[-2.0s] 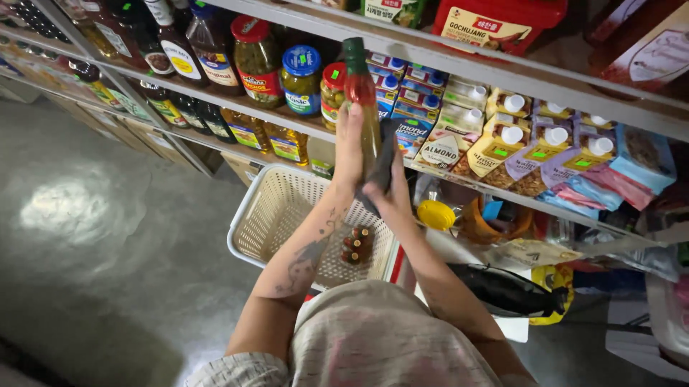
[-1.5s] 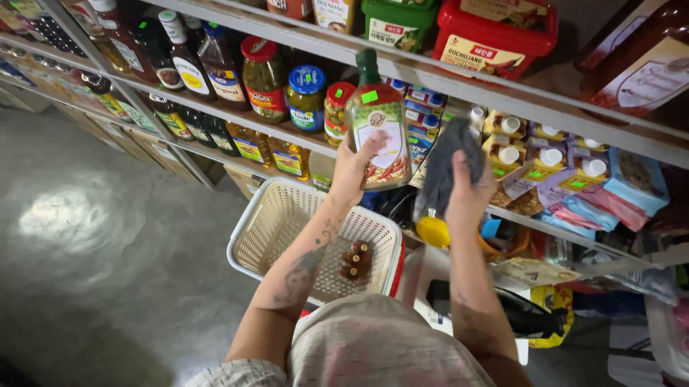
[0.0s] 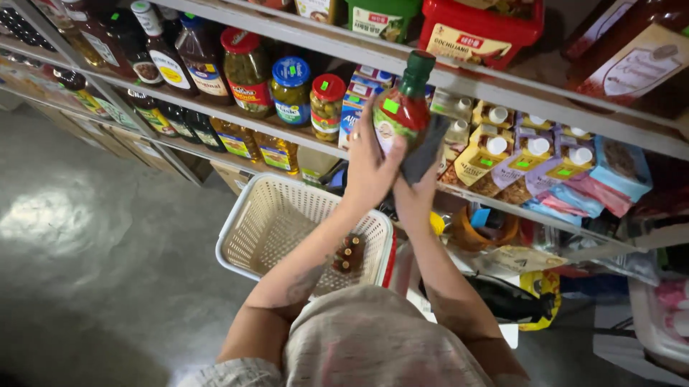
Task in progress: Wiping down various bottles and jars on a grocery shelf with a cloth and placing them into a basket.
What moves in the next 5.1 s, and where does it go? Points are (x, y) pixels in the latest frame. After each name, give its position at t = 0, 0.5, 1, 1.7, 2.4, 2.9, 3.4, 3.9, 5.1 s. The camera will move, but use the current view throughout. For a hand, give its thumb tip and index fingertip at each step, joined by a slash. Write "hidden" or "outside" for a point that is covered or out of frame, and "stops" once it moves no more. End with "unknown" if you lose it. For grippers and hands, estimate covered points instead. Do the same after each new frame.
dark gray cloth: (424, 151) (398, 158) (387, 173) (403, 144) (447, 140) (422, 156) (627, 141) hidden (529, 76)
green-capped chili vinegar bottle: (401, 116) (382, 148) (349, 125) (372, 120) (430, 108) (437, 109) (532, 98) outside outside
left hand: (405, 131)/(373, 92) (357, 111)/(380, 107) (316, 109)/(352, 107) (360, 113)/(364, 100) (421, 112)/(423, 103) (409, 104)/(430, 109) (524, 132)/(521, 84) outside outside
right hand: (388, 164)/(431, 133) (400, 165)/(406, 136) (363, 182)/(393, 153) (408, 137)/(415, 128) (447, 129)/(484, 98) (408, 167)/(426, 132) (645, 93)/(677, 18) unknown

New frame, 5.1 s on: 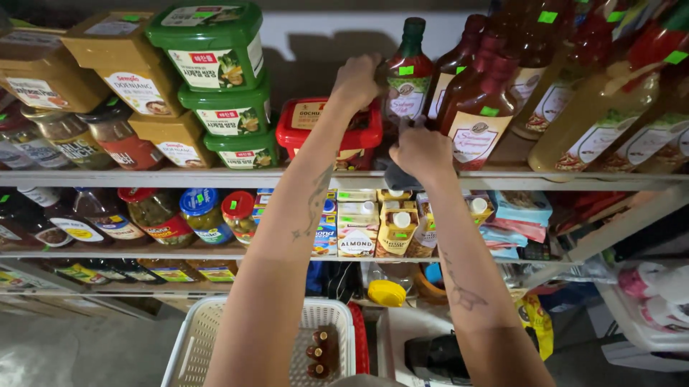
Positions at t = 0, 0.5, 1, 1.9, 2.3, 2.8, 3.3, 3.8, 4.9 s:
dark gray cloth: (401, 176) (396, 175) (363, 267) outside (308, 355) (247, 334) (252, 350) (260, 317) (266, 292)
green-capped chili vinegar bottle: (318, 369) (318, 369) (319, 367) (321, 363) (289, 373) (262, 306) (262, 289) (239, 258) (292, 250)
right hand: (401, 147)/(411, 143) (393, 147)/(407, 120) (350, 276)/(357, 229) (336, 368)/(331, 360) (308, 369)/(297, 347) (243, 321)/(261, 286) (245, 342)/(253, 303) (239, 317)/(260, 292) (249, 279)/(253, 250)

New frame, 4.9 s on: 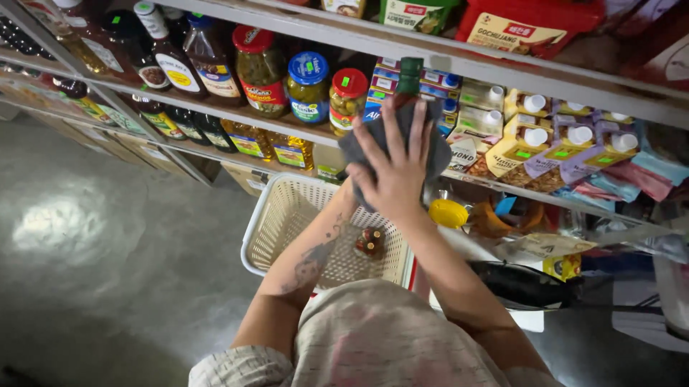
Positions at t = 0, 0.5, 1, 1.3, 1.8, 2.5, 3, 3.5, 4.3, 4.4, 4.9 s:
dark gray cloth: (396, 148) (419, 157) (435, 199) (477, 177) (420, 174) (462, 153) (474, 145) (439, 179) (456, 179) (479, 132) (475, 145)
green-capped chili vinegar bottle: (405, 124) (434, 141) (444, 141) (428, 134) (430, 136) (424, 151) (429, 160) (435, 153) (439, 161) (439, 177) (441, 162)
left hand: (371, 146)/(390, 115) (403, 120)/(418, 130) (438, 147)/(427, 115) (440, 138)/(407, 106) (393, 120)/(421, 132) (409, 143)/(416, 136) (414, 150)/(420, 149) (424, 140)/(423, 137) (439, 167)/(423, 139) (439, 165)/(429, 143) (426, 157)/(420, 136)
right hand: (384, 130)/(392, 102) (388, 162)/(402, 115) (425, 191)/(435, 181) (453, 166)/(479, 157) (393, 219)/(385, 175) (455, 150)/(465, 134) (465, 137)/(471, 134) (420, 186)/(444, 154) (442, 194)/(442, 163) (472, 153)/(470, 141) (475, 138)/(486, 119)

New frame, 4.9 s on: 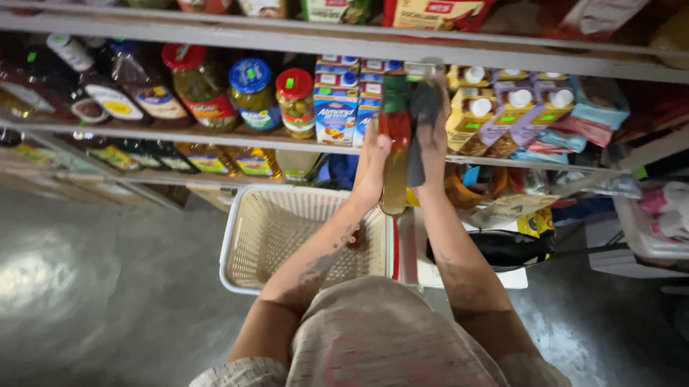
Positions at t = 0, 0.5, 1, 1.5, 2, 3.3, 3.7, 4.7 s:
dark gray cloth: (421, 124) (509, 156) (568, 32) (543, 23) (524, 45) (515, 64) stops
green-capped chili vinegar bottle: (395, 145) (510, 54) outside outside outside outside stops
left hand: (379, 143)/(372, 123) (530, 97)/outside outside outside outside (495, 21)/(495, 7) (493, 21)/(488, 17) (500, 23)/(484, 16)
right hand: (419, 118)/(428, 97) (481, 134)/(517, 106) outside outside (525, 8)/outside (515, 16)/(517, 4) (515, 15)/(514, 9) (518, 15)/outside

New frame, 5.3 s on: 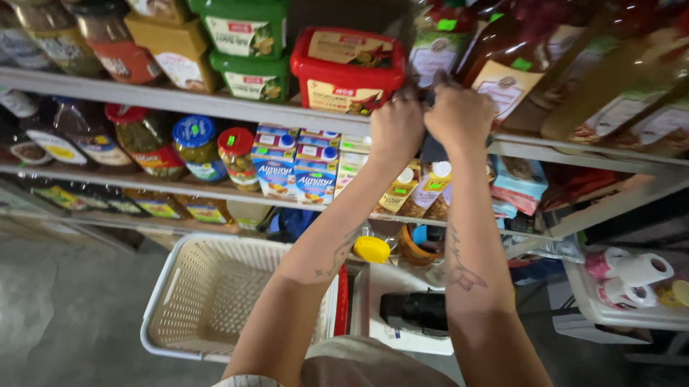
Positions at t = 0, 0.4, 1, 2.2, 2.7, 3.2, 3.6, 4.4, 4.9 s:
dark gray cloth: (433, 145) (361, 187) (309, 271) (264, 226) (281, 244) (239, 212) (266, 194) (301, 234) (271, 197)
green-capped chili vinegar bottle: (437, 45) hidden hidden hidden hidden hidden hidden (434, 71) (434, 71)
green-capped chili vinegar bottle: hidden hidden (306, 262) (272, 234) (257, 183) (259, 199) (266, 202) (278, 186) (265, 189)
left hand: (417, 111)/(406, 108) (357, 199)/(354, 161) (314, 296)/(311, 295) (240, 239)/(251, 245) (236, 220)/(194, 184) (221, 194)/(256, 190) (218, 192)/(256, 188) (261, 205)/(237, 176) (231, 200)/(234, 180)
right hand: (434, 105)/(439, 103) (347, 192)/(365, 153) (307, 280)/(307, 258) (259, 198)/(262, 172) (257, 252)/(276, 221) (209, 213)/(223, 185) (251, 184)/(258, 161) (278, 231)/(291, 221) (244, 231)/(253, 194)

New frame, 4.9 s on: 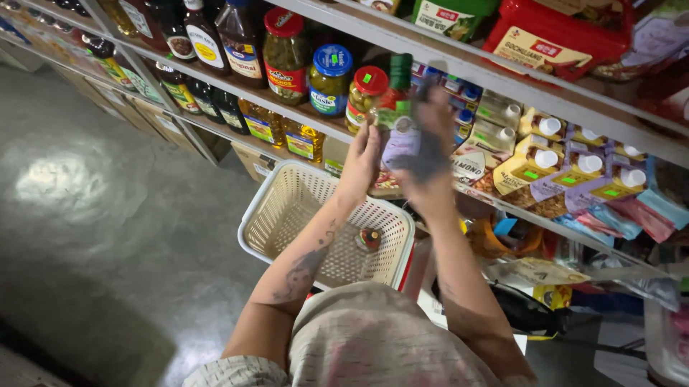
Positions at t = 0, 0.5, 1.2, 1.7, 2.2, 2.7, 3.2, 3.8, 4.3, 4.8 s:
dark gray cloth: (426, 134) (426, 135) (431, 183) (435, 119) (439, 129) (500, 142) (624, 209) (664, 111) (638, 117) (641, 103)
green-capped chili vinegar bottle: (394, 131) (390, 138) (409, 134) (404, 172) (409, 171) (439, 164) (657, 127) outside outside outside
left hand: (388, 127)/(379, 111) (382, 127)/(378, 117) (392, 135)/(384, 114) (401, 140)/(415, 155) (413, 135)/(423, 139) (438, 144)/(427, 134) (649, 157)/(640, 73) (656, 53)/outside (648, 47)/outside outside
right hand: (389, 161)/(407, 128) (416, 141)/(419, 128) (405, 183)/(425, 167) (454, 117)/(441, 108) (434, 145)/(429, 143) (493, 149)/(512, 135) (604, 173)/(665, 156) (678, 68)/outside (645, 77)/outside (637, 87)/(667, 82)

